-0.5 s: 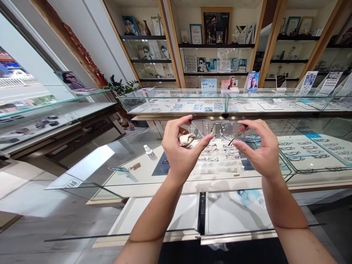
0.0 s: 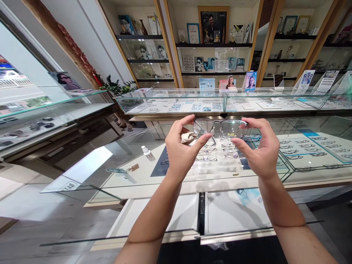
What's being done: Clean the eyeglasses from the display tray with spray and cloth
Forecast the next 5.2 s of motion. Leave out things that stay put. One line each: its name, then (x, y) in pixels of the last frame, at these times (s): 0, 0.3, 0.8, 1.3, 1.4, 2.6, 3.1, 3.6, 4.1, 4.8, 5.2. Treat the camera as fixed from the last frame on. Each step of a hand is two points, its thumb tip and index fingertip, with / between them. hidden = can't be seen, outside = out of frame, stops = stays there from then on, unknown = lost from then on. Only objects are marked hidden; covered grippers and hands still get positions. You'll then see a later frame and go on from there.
half-rim eyeglasses: (219, 128) (220, 128) (216, 128) (214, 128) (213, 128) (211, 129) (214, 128) (217, 128) (217, 129) (214, 130) (213, 129)
beige cleaning cloth: (188, 138) (188, 138) (185, 139) (183, 142) (183, 143) (182, 144) (183, 143) (185, 140) (185, 141) (181, 143) (181, 144)
left hand: (212, 133)/(195, 118) (212, 133)/(196, 120) (210, 133)/(191, 121) (211, 135)/(189, 123) (211, 135)/(189, 123) (211, 136)/(188, 120) (211, 135)/(188, 120) (210, 134)/(191, 120) (211, 135)/(192, 121) (211, 137)/(186, 121) (210, 136)/(186, 121)

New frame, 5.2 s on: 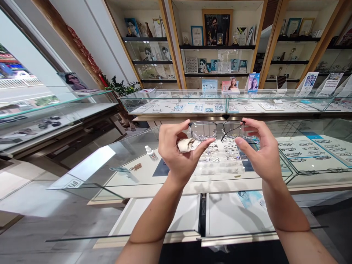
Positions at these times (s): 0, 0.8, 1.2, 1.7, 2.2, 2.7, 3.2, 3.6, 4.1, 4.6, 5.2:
beige cleaning cloth: (185, 144) (187, 137) (187, 138) (186, 143) (187, 143) (186, 141) (188, 137) (185, 141) (186, 144) (185, 138) (187, 139)
left hand: (214, 137)/(191, 122) (213, 134)/(195, 121) (213, 134)/(195, 122) (213, 136)/(193, 122) (211, 135)/(190, 121) (212, 134)/(191, 120) (211, 132)/(195, 118) (210, 135)/(188, 117) (212, 137)/(189, 122) (209, 132)/(190, 120) (209, 133)/(188, 115)
right hand: (235, 137)/(240, 120) (238, 137)/(244, 120) (238, 136)/(243, 120) (235, 134)/(235, 120) (236, 134)/(236, 119) (236, 134)/(239, 120) (236, 138)/(242, 120) (237, 135)/(240, 116) (240, 130)/(239, 116) (244, 133)/(240, 117) (244, 134)/(241, 116)

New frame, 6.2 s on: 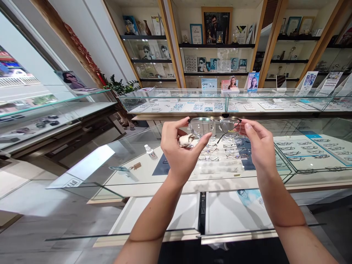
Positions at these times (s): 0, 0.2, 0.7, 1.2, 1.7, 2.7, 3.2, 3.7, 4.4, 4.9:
half-rim eyeglasses: (216, 127) (217, 127) (220, 127) (221, 126) (220, 130) (215, 127) (218, 131) (231, 140) (233, 142) (245, 133)
beige cleaning cloth: (188, 141) (189, 141) (190, 143) (191, 142) (188, 143) (186, 146) (187, 147) (206, 166) (212, 180) (209, 181)
left hand: (211, 133)/(191, 119) (213, 134)/(191, 119) (215, 140)/(195, 118) (216, 138)/(196, 115) (212, 136)/(195, 118) (205, 134)/(187, 120) (210, 137)/(190, 122) (215, 135)/(211, 129) (226, 137)/(223, 148) (228, 161)/(221, 160)
right hand: (244, 122)/(239, 120) (245, 122)/(240, 121) (254, 128)/(248, 125) (254, 125)/(247, 125) (250, 125)/(245, 125) (235, 135)/(233, 128) (230, 134)/(229, 128) (223, 145)/(223, 130) (233, 152)/(230, 141) (246, 135)/(247, 136)

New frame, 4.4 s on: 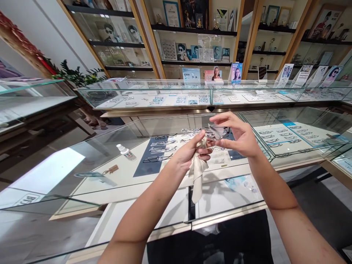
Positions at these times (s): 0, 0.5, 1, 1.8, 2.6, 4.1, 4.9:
half-rim eyeglasses: (216, 133) (229, 125) (238, 132) hidden hidden hidden hidden
black-framed eyeglasses: hidden hidden hidden (239, 130) (205, 148) (203, 154) (213, 157)
beige cleaning cloth: (197, 173) (196, 174) (195, 175) (194, 175) (191, 178) (193, 173) (190, 173)
left hand: (209, 129)/(207, 140) (214, 153)/(207, 153) (206, 166)/(205, 165) (206, 166)/(205, 164) (201, 152)/(196, 152) (205, 155)/(200, 158) (197, 159)/(192, 158)
right hand: (214, 143)/(212, 132) (229, 127)/(231, 127) (242, 134)/(242, 134) (239, 133)/(238, 130) (214, 154)/(203, 144) (207, 155)/(206, 156) (213, 154)/(216, 157)

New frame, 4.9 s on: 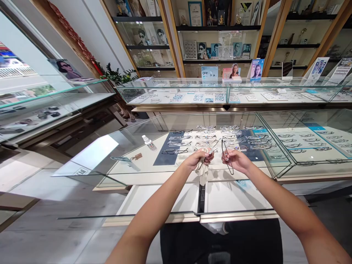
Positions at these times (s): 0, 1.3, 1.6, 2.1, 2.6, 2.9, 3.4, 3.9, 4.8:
black-framed eyeglasses: (226, 156) (227, 147) (230, 146) (239, 142) (240, 137) (243, 139) (237, 143) (232, 148) (222, 157)
beige cleaning cloth: (202, 169) (213, 162) (213, 162) (178, 141) (169, 155) (169, 154) (195, 157) (203, 165) (203, 172)
small white spray bottle: (149, 142) (149, 142) (149, 142) (149, 142) (150, 140) (149, 137) (197, 136) (202, 144) (209, 153)
left hand: (210, 156)/(205, 155) (223, 162)/(220, 160) (223, 160)/(221, 161) (179, 132)/(177, 135) (161, 133)/(149, 137) (159, 131)/(152, 132) (202, 134)/(201, 134) (206, 139)/(206, 141) (216, 149)/(212, 156)
right hand: (226, 153)/(229, 157) (231, 145)/(231, 148) (235, 143)/(233, 144) (243, 137)/(242, 139) (245, 136)/(246, 137) (247, 136)/(248, 136) (236, 141)/(237, 142) (230, 145)/(232, 148) (220, 158)/(222, 160)

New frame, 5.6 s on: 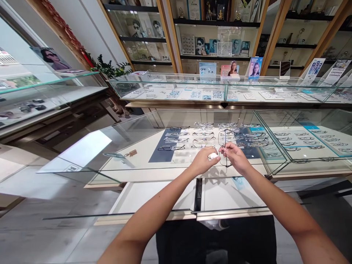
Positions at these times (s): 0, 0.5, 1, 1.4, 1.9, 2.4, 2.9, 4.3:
beige cleaning cloth: (207, 161) (183, 156) (160, 152) (160, 153) (144, 140) (160, 129) (219, 157) (220, 161)
small white spray bottle: (213, 156) (188, 137) (145, 132) (149, 134) stops
left hand: (221, 157)/(216, 159) (196, 135)/(192, 136) (151, 131)/(148, 130) (156, 135)/(151, 134) (144, 130)/(135, 133) (163, 129)/(156, 125) (220, 147)/(215, 149) (217, 159)/(213, 159)

